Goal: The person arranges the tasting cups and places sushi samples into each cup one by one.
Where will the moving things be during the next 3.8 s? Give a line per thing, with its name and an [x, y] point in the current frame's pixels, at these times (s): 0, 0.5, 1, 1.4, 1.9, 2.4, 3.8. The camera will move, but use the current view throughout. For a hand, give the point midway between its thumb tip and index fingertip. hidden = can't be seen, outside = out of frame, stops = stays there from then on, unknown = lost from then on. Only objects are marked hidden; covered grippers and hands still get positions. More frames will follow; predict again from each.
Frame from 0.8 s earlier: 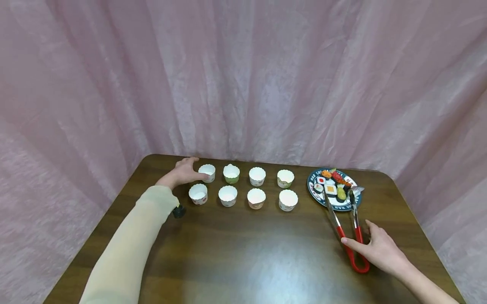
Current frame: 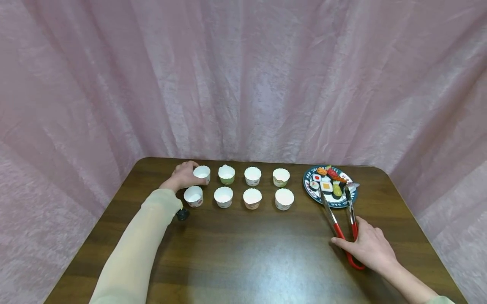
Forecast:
metal tongs with red handles: [342, 223] [342, 222] [346, 219] [362, 212] [380, 179] [370, 170] [346, 160]
right hand: [342, 226] [341, 227] [349, 223] [364, 216] [384, 184] [373, 175] [351, 161]

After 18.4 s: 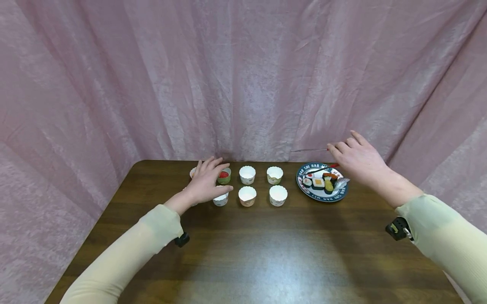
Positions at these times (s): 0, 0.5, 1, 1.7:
metal tongs with red handles: [330, 158] [348, 160] [360, 161] [357, 159]
left hand: [229, 175] [240, 175] [242, 172] [241, 170]
right hand: [329, 155] [352, 154] [364, 157] [360, 157]

